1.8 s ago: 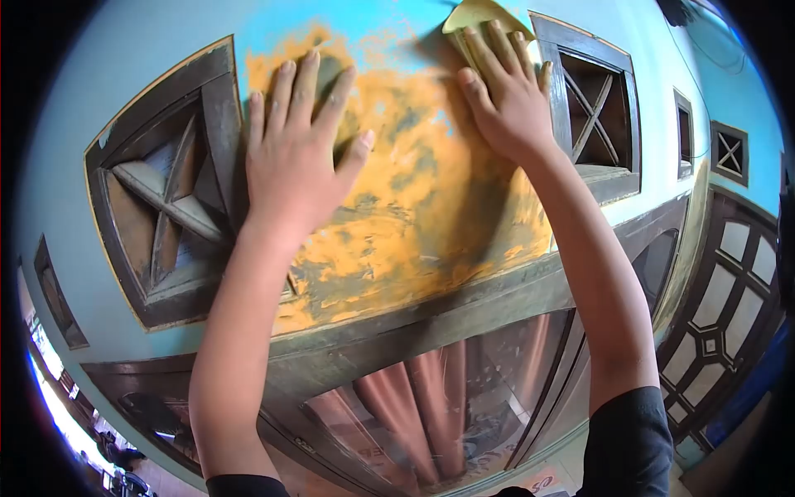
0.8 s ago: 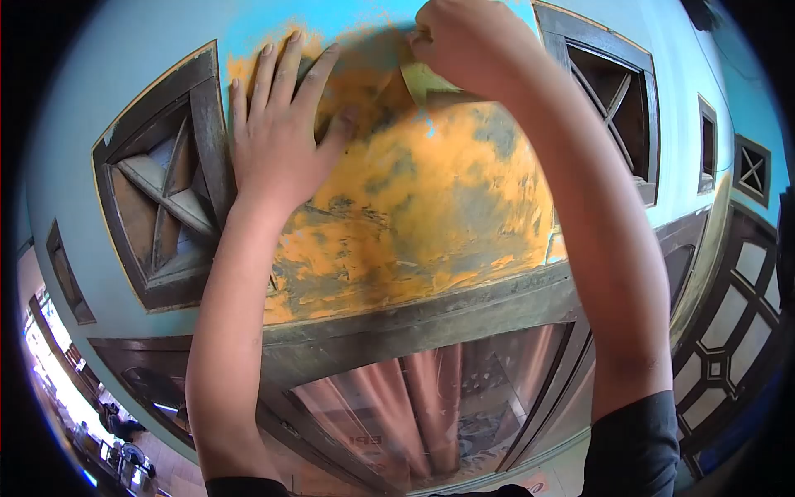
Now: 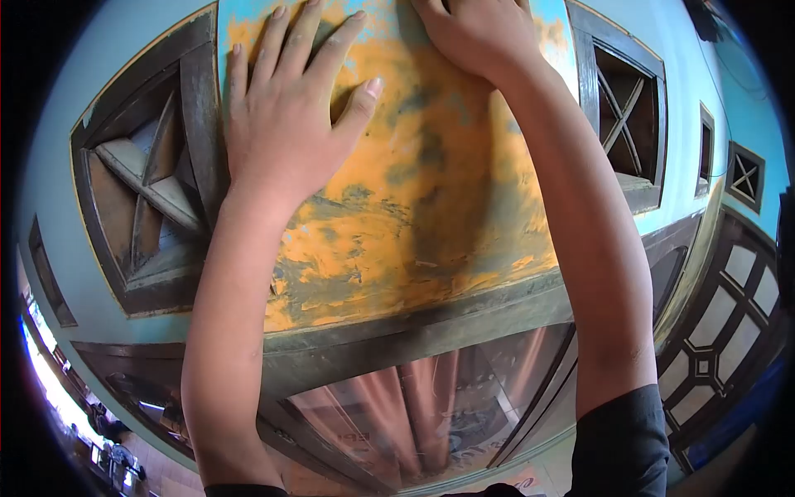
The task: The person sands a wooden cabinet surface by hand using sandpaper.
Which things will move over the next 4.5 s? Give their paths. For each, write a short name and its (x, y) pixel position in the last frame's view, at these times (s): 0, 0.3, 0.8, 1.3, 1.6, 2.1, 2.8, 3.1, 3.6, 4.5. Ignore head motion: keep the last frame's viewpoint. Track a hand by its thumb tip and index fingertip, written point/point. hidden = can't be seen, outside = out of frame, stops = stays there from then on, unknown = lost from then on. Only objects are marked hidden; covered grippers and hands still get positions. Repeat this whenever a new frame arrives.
yellow-green sandpaper sheet: hidden hidden hidden hidden (418, 91) (485, 40) (449, 17) (435, 9) outside (421, 21)
left hand: (367, 80)/(366, 13) (349, 81)/(334, 7) (333, 65)/(313, 2) (334, 71)/(314, 7) (357, 69)/outside (520, 27)/outside outside (471, 7)/outside (457, 36)/outside (468, 80)/(457, 7)
right hand: outside outside outside (384, 73)/outside (458, 118)/(413, 59) (490, 112)/(480, 89) (511, 101)/(521, 55) (527, 94)/(536, 48) (518, 98)/(531, 52) (529, 90)/(546, 47)

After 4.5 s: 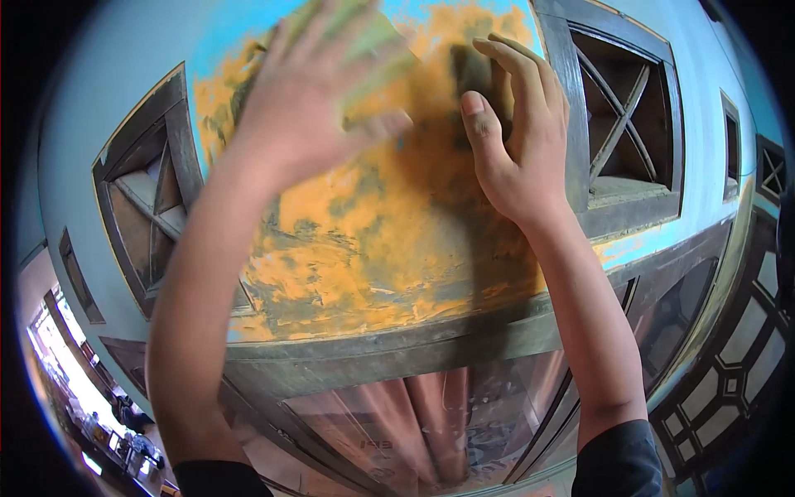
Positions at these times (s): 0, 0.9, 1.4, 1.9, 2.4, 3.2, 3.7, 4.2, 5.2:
yellow-green sandpaper sheet: (345, 50) outside outside outside outside (360, 30) (381, 77) (355, 31) hidden
left hand: (401, 100)/(387, 22) outside (389, 14)/outside outside (469, 12)/outside (458, 75)/outside (428, 150)/(437, 68) (412, 83)/(418, 18) (251, 49)/(230, 10)
right hand: (466, 99)/(479, 43) (487, 100)/(495, 46) (503, 99)/(509, 38) (495, 103)/(506, 42) (540, 105)/(542, 37) (528, 104)/(524, 39) unknown

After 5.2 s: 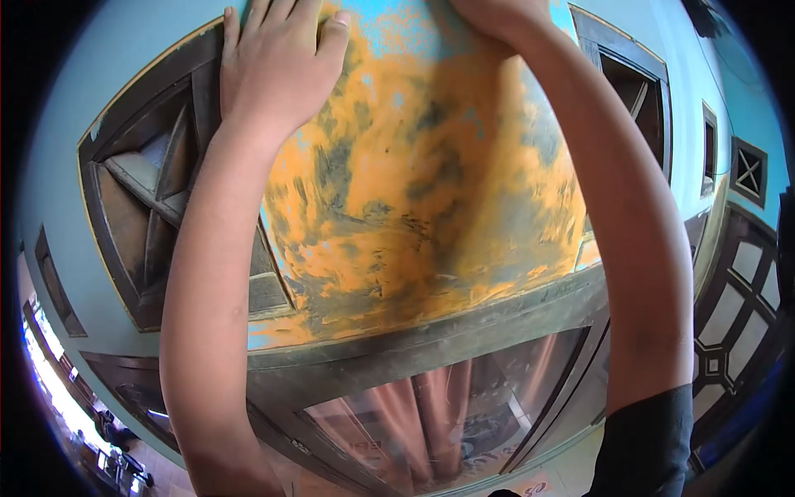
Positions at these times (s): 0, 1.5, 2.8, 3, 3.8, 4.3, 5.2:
yellow-green sandpaper sheet: hidden (397, 12) hidden hidden (527, 22) (457, 23) hidden
right hand: outside (378, 15)/outside (367, 51)/outside outside (487, 31)/outside (441, 74)/(428, 15) outside

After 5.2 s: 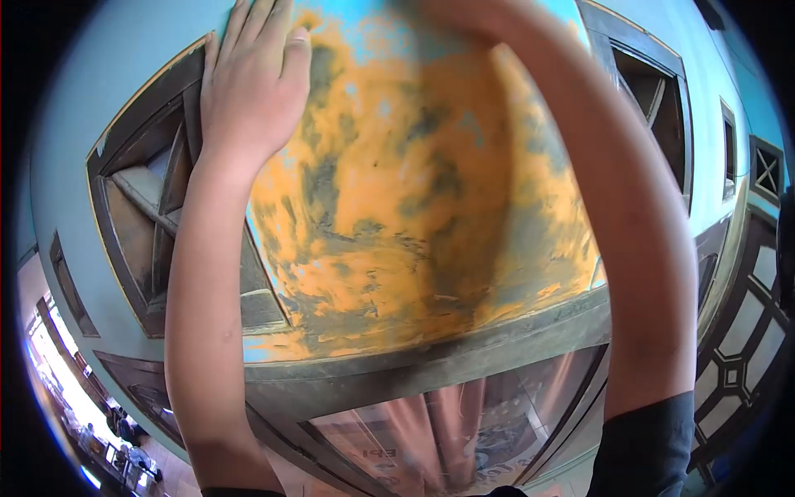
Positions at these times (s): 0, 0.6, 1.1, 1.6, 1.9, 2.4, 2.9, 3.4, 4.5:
yellow-green sandpaper sheet: hidden hidden (442, 16) (415, 12) (416, 15) hidden hidden hidden (480, 141)
left hand: (299, 25)/outside (316, 26)/outside (318, 42)/outside (324, 34)/outside (321, 38)/outside (309, 37)/outside (287, 43)/(268, 1) (293, 46)/(271, 4) (384, 332)/(364, 266)
right hand: outside outside outside (399, 35)/outside (396, 37)/outside outside outside outside (429, 190)/(416, 111)

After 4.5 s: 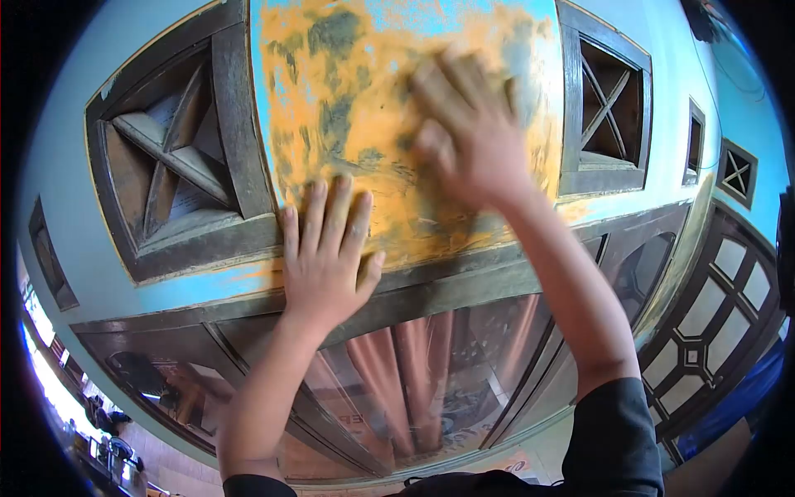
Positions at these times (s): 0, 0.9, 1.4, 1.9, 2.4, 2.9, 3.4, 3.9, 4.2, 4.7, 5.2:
yellow-green sandpaper sheet: (465, 97) (508, 241) (521, 242) (464, 261) (484, 228) (402, 233) (378, 138) (366, 204) (453, 164) (471, 245) (556, 224)
left hand: (374, 255)/(362, 192) (380, 296)/(353, 259) (316, 304)/(285, 271) (294, 309)/(258, 278) (293, 319)/(263, 282) (231, 312)/(199, 277) (225, 303)/(189, 271) (222, 297)/(191, 271) (218, 298)/(191, 271) (216, 298)/(189, 270) (384, 294)/(361, 242)
right hand: (422, 130)/(418, 71) (475, 263)/(498, 220) (489, 250)/(517, 212) (438, 282)/(457, 234) (450, 248)/(481, 200) (368, 283)/(359, 227) (346, 172)/(338, 113) (325, 259)/(316, 197) (415, 188)/(431, 132) (431, 278)/(445, 223) (519, 235)/(550, 197)

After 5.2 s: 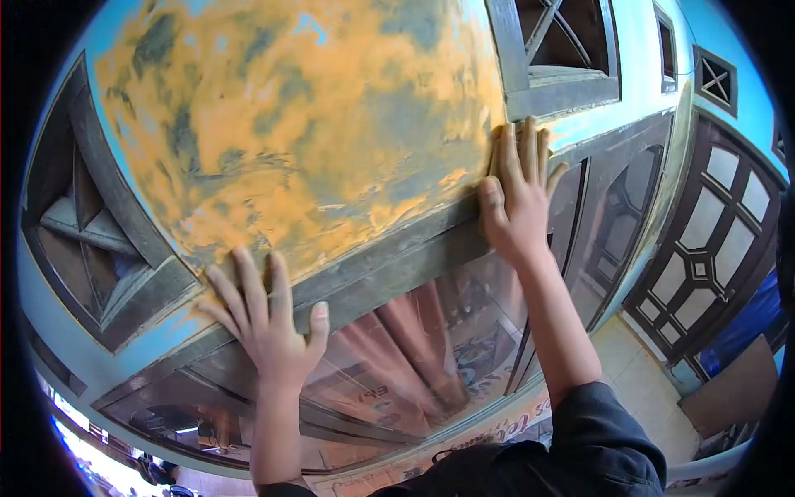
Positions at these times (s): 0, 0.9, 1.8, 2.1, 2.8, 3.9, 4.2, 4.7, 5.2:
yellow-green sandpaper sheet: (514, 162) (533, 147) (435, 127) (389, 176) (242, 141) (236, 256) (228, 282) (222, 285) (229, 299)
left hand: (317, 301)/(272, 251) (242, 303)/(194, 270) (219, 331)/(172, 311) (221, 331)/(176, 309) (228, 331)/(188, 304) (219, 335)/(184, 308) (204, 340)/(169, 314) (173, 346)/(146, 325) (176, 347)/(145, 326)
right hand: (468, 185)/(499, 129) (504, 167)/(513, 117) (395, 186)/(385, 117) (356, 236)/(333, 174) (232, 201)/(207, 141) (232, 292)/(206, 243) (230, 323)/(197, 285) (224, 329)/(189, 293) (238, 347)/(194, 323)

